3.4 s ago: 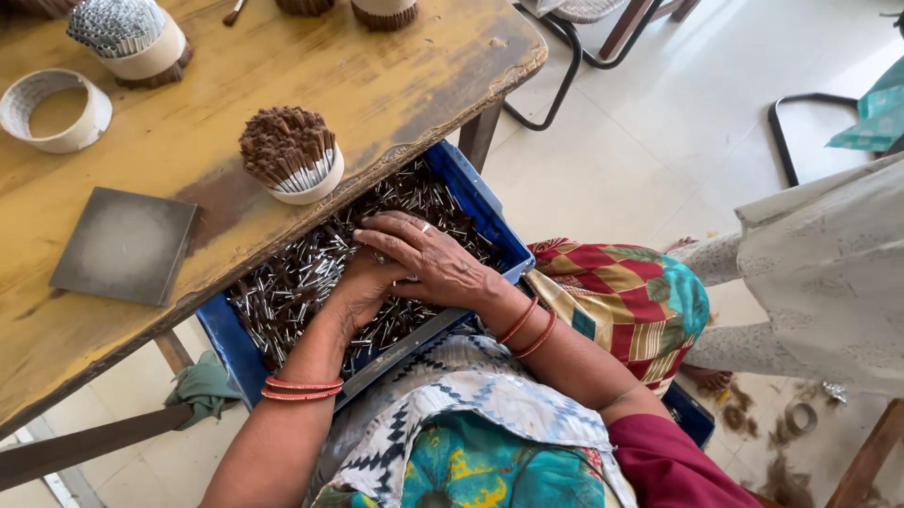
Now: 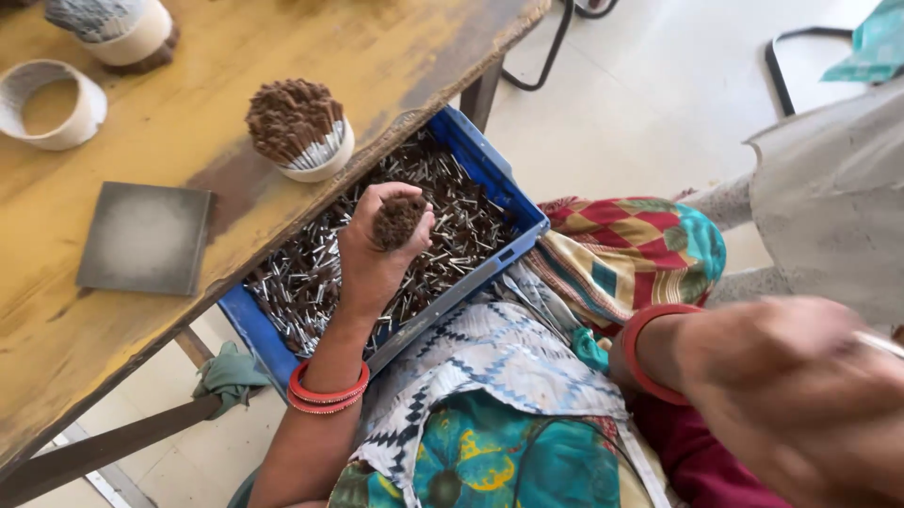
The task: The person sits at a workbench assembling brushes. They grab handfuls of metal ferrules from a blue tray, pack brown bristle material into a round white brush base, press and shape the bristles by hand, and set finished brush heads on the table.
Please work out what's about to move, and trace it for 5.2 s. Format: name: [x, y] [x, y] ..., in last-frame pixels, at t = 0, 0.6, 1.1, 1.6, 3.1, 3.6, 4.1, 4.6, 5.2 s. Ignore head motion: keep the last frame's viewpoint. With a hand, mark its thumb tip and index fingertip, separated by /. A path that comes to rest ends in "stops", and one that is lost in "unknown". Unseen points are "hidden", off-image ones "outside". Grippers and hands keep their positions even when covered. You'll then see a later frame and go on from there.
bunch of brown brush tips with metal ferrules: [397, 222] [329, 198] [209, 180] [222, 171] [232, 188] [218, 169] [176, 169] [232, 191] hidden
left hand: [429, 218]/[412, 195] [371, 215]/[293, 113] [246, 154]/[246, 142] [251, 144]/[249, 132] [266, 166]/[254, 147] [237, 145]/[241, 151] [199, 148]/[201, 136] [273, 172]/[268, 149] [293, 164]/[214, 110]
right hand: [807, 462]/[794, 447] [354, 206]/[321, 163] [306, 155]/[291, 134] [296, 149]/[275, 125] [277, 131]/[263, 118] [310, 155]/[285, 145] [288, 131]/[276, 121] [267, 234]/[170, 141] [264, 206]/[217, 184]

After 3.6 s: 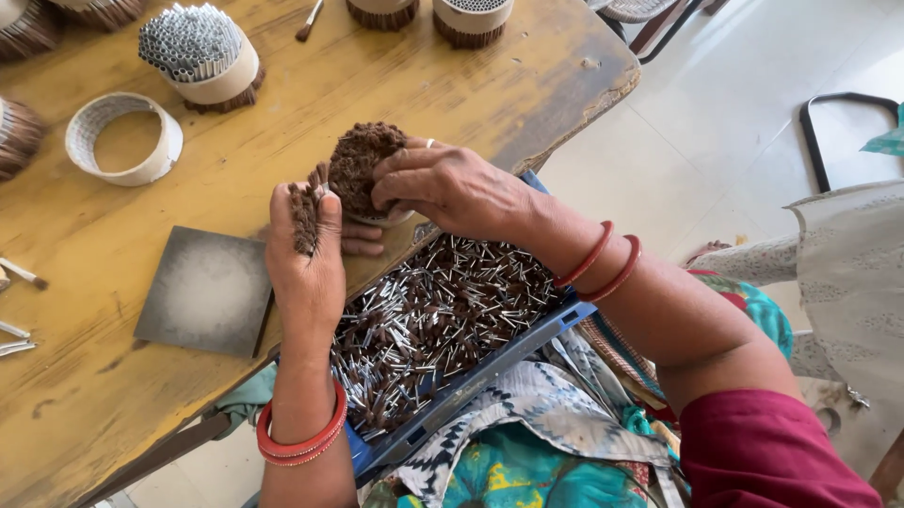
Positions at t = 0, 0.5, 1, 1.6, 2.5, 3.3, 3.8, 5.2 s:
white ring packed with brown brush tips: [371, 172] [371, 172] [371, 172] [371, 172] [375, 181] [382, 185] [372, 193] [391, 176]
bunch of brown brush tips with metal ferrules: [307, 214] [268, 215] [314, 235] hidden hidden hidden hidden hidden
left hand: [330, 193]/[329, 196] [296, 195]/[295, 181] [358, 218]/[354, 193] [386, 217]/[312, 156] [423, 216]/[328, 127] [433, 224]/[330, 121] [431, 211]/[306, 113] [420, 221]/[307, 110]
right hand: [401, 206]/[378, 196] [385, 183]/[371, 170] [350, 286]/[279, 196] [362, 265]/[321, 243] [418, 211]/[392, 202] [410, 220]/[391, 216] [383, 257]/[346, 148] [451, 166]/[464, 69]

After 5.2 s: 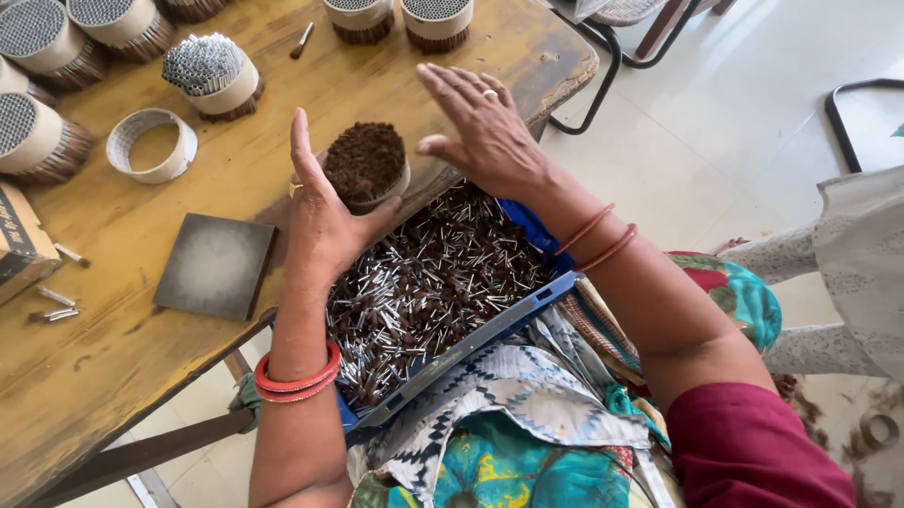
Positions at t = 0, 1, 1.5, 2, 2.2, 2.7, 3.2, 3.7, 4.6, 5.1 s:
white ring packed with brown brush tips: [367, 167] [421, 228] [443, 247] [374, 162] [348, 144] stops
left hand: [399, 207]/[289, 112] [389, 179]/[416, 173] [419, 197]/[441, 193] [375, 133]/[368, 111] [364, 118]/[371, 84] [425, 321]/[406, 229] [444, 271]/[461, 240] [454, 265]/[459, 246] [462, 261]/[456, 255] [464, 256]/[454, 237]
right hand: [419, 153]/[426, 70] [499, 209]/[498, 186] [492, 240]/[489, 217] [484, 252]/[479, 237] [480, 254]/[482, 246] [496, 272]/[512, 264] [492, 279]/[503, 270] [465, 263]/[453, 222] [457, 235]/[446, 225] [454, 253]/[439, 222]

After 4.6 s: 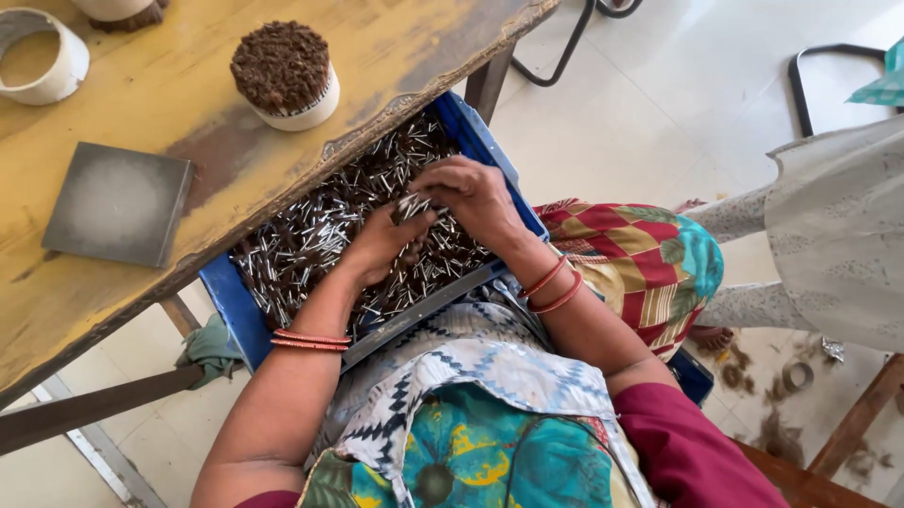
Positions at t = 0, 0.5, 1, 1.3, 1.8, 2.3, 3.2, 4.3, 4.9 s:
bunch of brown brush tips with metal ferrules: [412, 207] [416, 204] [396, 215] [404, 202] [389, 201] [396, 204] [392, 195] [399, 202] [396, 208]
left hand: [434, 221]/[429, 214] [436, 215]/[427, 194] [390, 179]/[410, 177] [429, 212]/[426, 192] [401, 178]/[420, 179] [419, 206]/[425, 191] [389, 170]/[402, 173] [422, 210]/[423, 194] [397, 182]/[408, 175]
right hand: [427, 191]/[417, 180] [422, 209]/[408, 175] [402, 241]/[387, 191] [406, 238]/[391, 167] [414, 224]/[405, 195] [413, 220]/[394, 190] [418, 240]/[386, 231] [423, 217]/[406, 200] [403, 241]/[390, 179]

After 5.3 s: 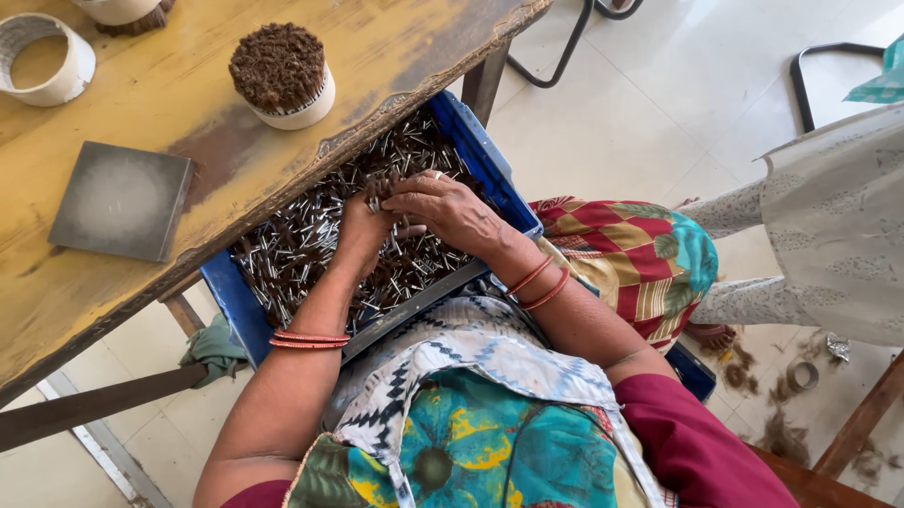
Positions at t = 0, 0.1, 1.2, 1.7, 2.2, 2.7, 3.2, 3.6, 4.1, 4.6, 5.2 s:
bunch of brown brush tips with metal ferrules: [380, 196] [381, 200] [385, 215] [389, 205] [386, 206] [381, 195] [379, 206] [371, 197] [370, 193] [378, 200] [394, 211]
left hand: [401, 203]/[409, 191] [403, 209]/[407, 191] [392, 191]/[399, 185] [405, 206]/[405, 196] [408, 210]/[414, 200] [407, 203]/[403, 189] [407, 216]/[410, 205] [391, 193]/[396, 187] [393, 195]/[389, 180] [408, 205]/[410, 195] [415, 217]/[412, 205]
right hand: [406, 222]/[387, 201] [407, 214]/[390, 198] [387, 249]/[372, 188] [402, 223]/[385, 204] [409, 224]/[394, 218] [407, 204]/[398, 173] [412, 224]/[394, 203] [400, 221]/[394, 194] [408, 203]/[400, 185] [399, 237]/[387, 199] [403, 230]/[393, 213]

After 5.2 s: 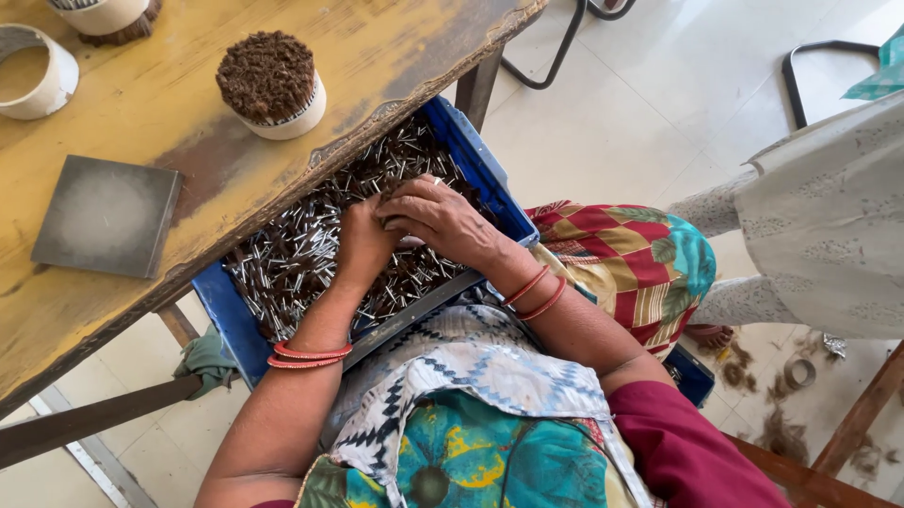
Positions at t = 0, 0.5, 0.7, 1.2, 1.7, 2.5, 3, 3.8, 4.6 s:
bunch of brown brush tips with metal ferrules: [386, 210] [373, 190] [369, 194] [372, 197] [368, 199] [385, 207] [375, 198] [378, 191] [367, 193]
left hand: [408, 215]/[405, 204] [385, 185]/[391, 178] [394, 197]/[392, 187] [401, 212]/[399, 197] [381, 185]/[387, 181] [416, 219]/[415, 191] [398, 203]/[403, 190] [384, 184]/[392, 178] [396, 203]/[391, 188]
right hand: [394, 230]/[384, 213] [401, 213]/[395, 196] [398, 210]/[388, 185] [401, 221]/[385, 203] [395, 215]/[388, 195] [389, 249]/[365, 173] [396, 228]/[378, 210] [404, 206]/[401, 193] [390, 228]/[381, 167]

